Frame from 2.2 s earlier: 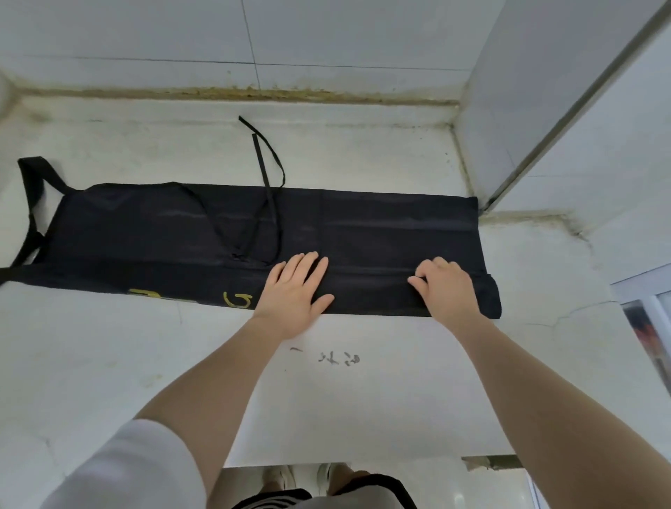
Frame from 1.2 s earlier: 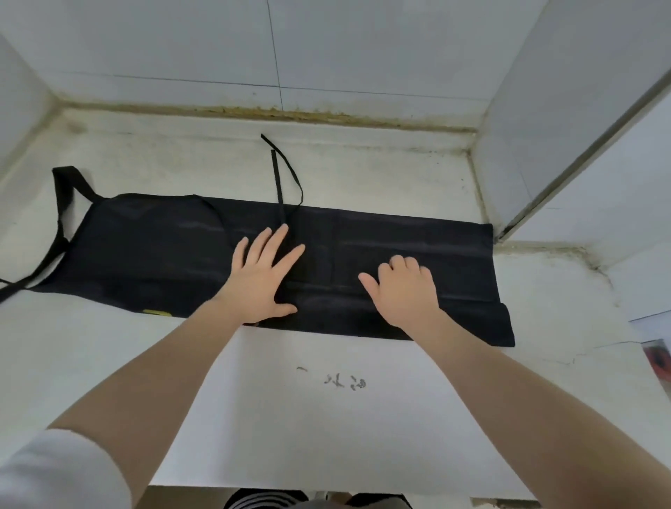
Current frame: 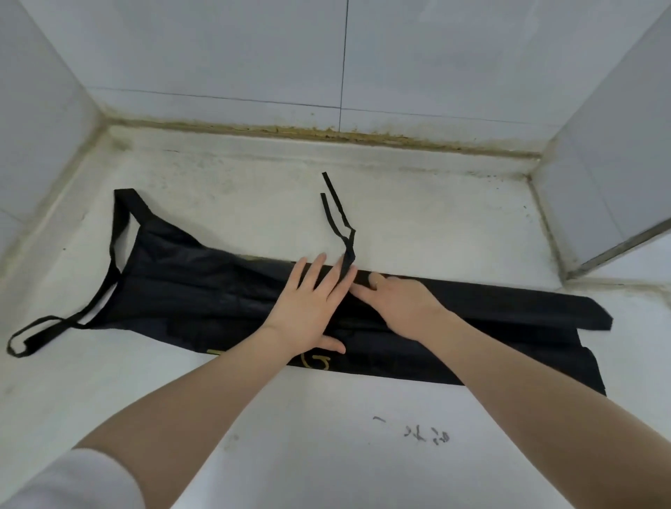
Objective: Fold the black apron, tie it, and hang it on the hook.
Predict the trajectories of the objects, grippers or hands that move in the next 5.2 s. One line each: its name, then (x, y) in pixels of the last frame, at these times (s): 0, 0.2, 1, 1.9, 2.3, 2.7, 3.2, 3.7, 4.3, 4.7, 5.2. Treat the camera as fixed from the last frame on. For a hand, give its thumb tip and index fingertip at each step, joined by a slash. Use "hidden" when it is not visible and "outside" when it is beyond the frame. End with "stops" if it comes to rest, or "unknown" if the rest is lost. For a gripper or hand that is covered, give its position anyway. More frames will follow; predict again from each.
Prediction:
black apron with gold print: (346, 320) (342, 319) (327, 316) (355, 318) (355, 318) (359, 317) (326, 318) (323, 319) (328, 320) (334, 319) (342, 318)
left hand: (345, 351)/(352, 263) (340, 340)/(326, 257) (319, 324)/(313, 277) (352, 328)/(346, 283) (350, 326)/(348, 285) (338, 325)/(334, 279) (231, 295)/(225, 260) (153, 255)/(129, 228) (280, 325)/(284, 287) (266, 324)/(271, 299) (315, 332)/(320, 294)
right hand: (376, 302)/(342, 272) (363, 311)/(346, 280) (336, 285)/(357, 251) (464, 308)/(471, 277) (512, 309)/(532, 283) (328, 320)/(312, 283) (305, 318)/(318, 290) (306, 296)/(323, 279) (316, 311)/(300, 279) (342, 362)/(357, 337) (374, 324)/(355, 287)

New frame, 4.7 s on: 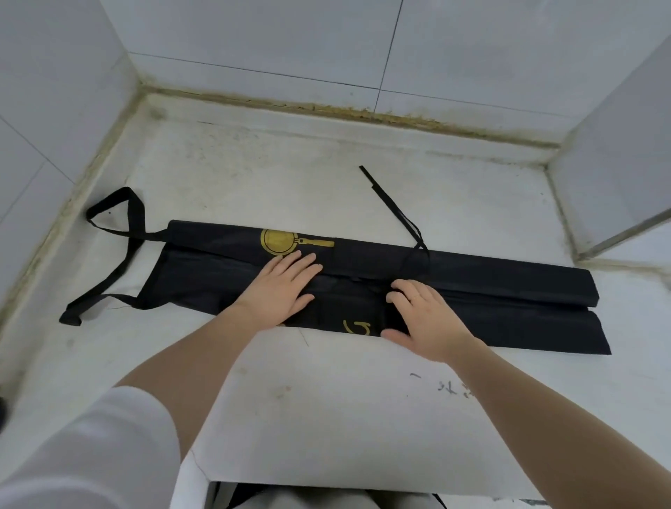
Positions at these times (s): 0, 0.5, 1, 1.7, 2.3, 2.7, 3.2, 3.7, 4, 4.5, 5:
black apron with gold print: (373, 290) (381, 289) (375, 289) (363, 279) (355, 266) (351, 264) (352, 261) (362, 259) (362, 253) (361, 259) (371, 262)
left hand: (310, 292)/(311, 271) (357, 301)/(360, 267) (362, 317)/(355, 290) (333, 291)/(341, 288) (263, 236)/(265, 244) (320, 231)/(312, 237) (326, 240)/(308, 237) (272, 221)/(257, 229) (295, 230)/(287, 229) (289, 223)/(297, 203) (371, 257)/(356, 240)
right hand: (383, 328)/(393, 307) (411, 295)/(394, 261) (397, 242)/(393, 242) (363, 305)/(374, 291) (379, 256)/(379, 253) (377, 251)/(373, 256) (378, 243)/(376, 246) (390, 241)/(390, 242) (398, 245)/(393, 233) (396, 251)/(408, 228) (376, 229)/(382, 236)

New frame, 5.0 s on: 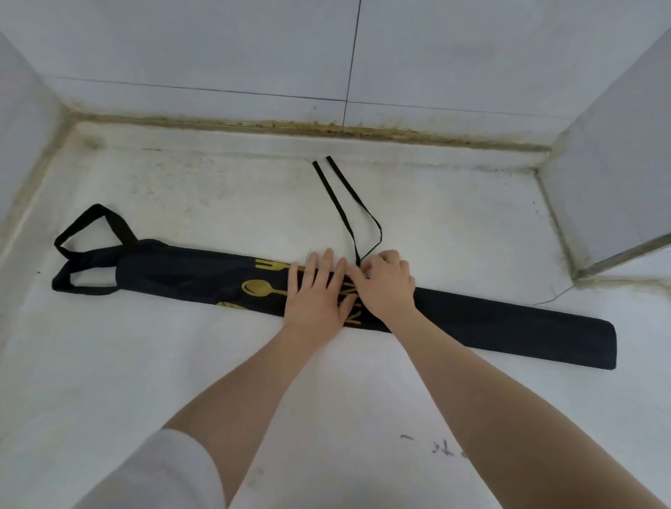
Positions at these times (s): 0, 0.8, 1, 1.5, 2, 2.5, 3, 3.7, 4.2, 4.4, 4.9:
black apron with gold print: (351, 299) (344, 308) (346, 323) (344, 322) (345, 327) (360, 330) (369, 333) (349, 330) (349, 329) (363, 334) (343, 329)
left hand: (350, 296)/(334, 273) (360, 310)/(326, 262) (357, 324)/(322, 273) (351, 321)/(319, 276) (523, 347)/(529, 319) (546, 345)/(540, 310) (539, 346)/(523, 320) (507, 346)/(487, 326) (495, 354)/(483, 327) (493, 353)/(479, 315) (455, 326)/(449, 333)
right hand: (354, 263)/(362, 267) (365, 273)/(360, 262) (391, 308)/(391, 288) (512, 330)/(528, 297) (522, 333)/(528, 297) (568, 323)/(575, 316) (543, 320)/(556, 319) (507, 334)/(486, 305) (533, 320)/(532, 315) (526, 326)/(524, 323) (469, 315)/(492, 318)

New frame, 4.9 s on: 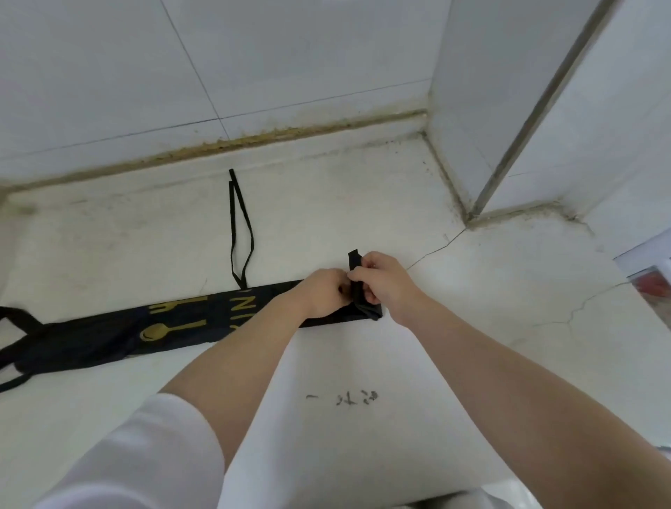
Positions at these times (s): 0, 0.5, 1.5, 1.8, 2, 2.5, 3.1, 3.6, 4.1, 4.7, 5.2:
black apron with gold print: (233, 314) (219, 318) (259, 315) (243, 313) (236, 315) (245, 303) (241, 293) (216, 283) (219, 275) (217, 280) (207, 288)
left hand: (348, 290)/(348, 299) (322, 303)/(318, 293) (362, 314)/(360, 294) (309, 308)/(317, 305) (298, 303)/(302, 312) (323, 312)/(312, 318) (313, 319)/(317, 318) (237, 289)/(252, 286) (285, 333)/(263, 292) (273, 328)/(253, 291) (252, 335)/(260, 334)
right hand: (352, 277)/(366, 274) (333, 294)/(316, 297) (349, 279)/(358, 274) (334, 284)/(344, 283) (323, 287)/(327, 299) (344, 286)/(347, 276) (350, 308)/(321, 304) (283, 307)/(302, 302) (300, 327)/(300, 320) (294, 322)/(259, 303) (273, 335)/(265, 326)

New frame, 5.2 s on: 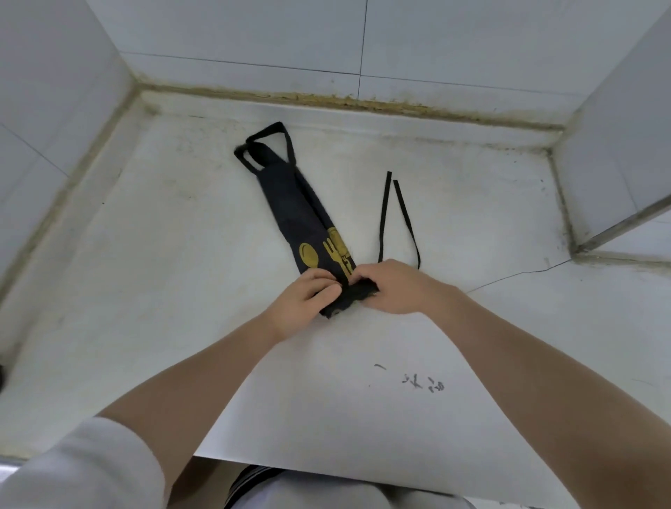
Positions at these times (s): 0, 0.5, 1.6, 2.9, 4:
black apron with gold print: (312, 233) (322, 239) (316, 250) (348, 270) (341, 274)
left hand: (346, 291)/(347, 292) (314, 255)/(307, 259) (316, 251)/(316, 253) (344, 298)/(358, 258) (321, 288)/(363, 281)
right hand: (358, 297)/(349, 286) (333, 269)/(350, 257) (316, 248)/(311, 221) (452, 254)/(457, 262) (404, 321)/(421, 289)

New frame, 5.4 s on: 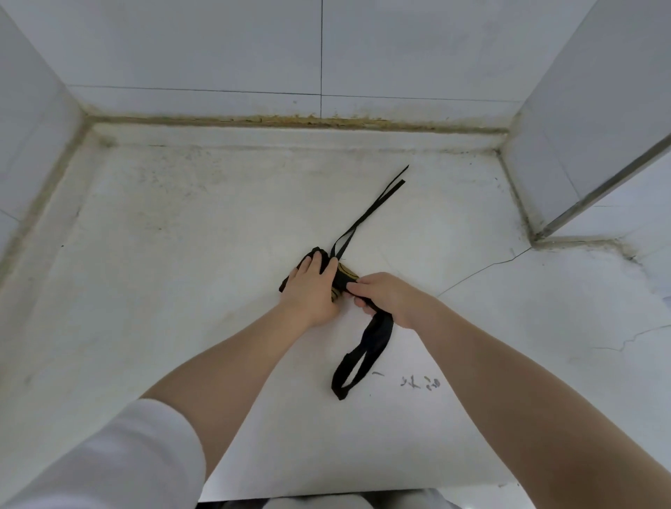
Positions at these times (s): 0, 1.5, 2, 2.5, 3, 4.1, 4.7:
black apron with gold print: (327, 275) (316, 241) (351, 222) (430, 219) (397, 305) (366, 295) (361, 293)
left hand: (342, 294)/(333, 252) (305, 241)/(320, 220) (340, 203)/(347, 201) (403, 220)/(415, 219) (393, 276)/(390, 278) (341, 284)/(353, 268) (351, 282)/(364, 271)
right hand: (349, 287)/(348, 299) (410, 251)/(415, 247) (426, 261)/(440, 264) (431, 226)/(424, 216) (405, 280)/(392, 277) (361, 266)/(361, 266) (377, 273)/(362, 266)

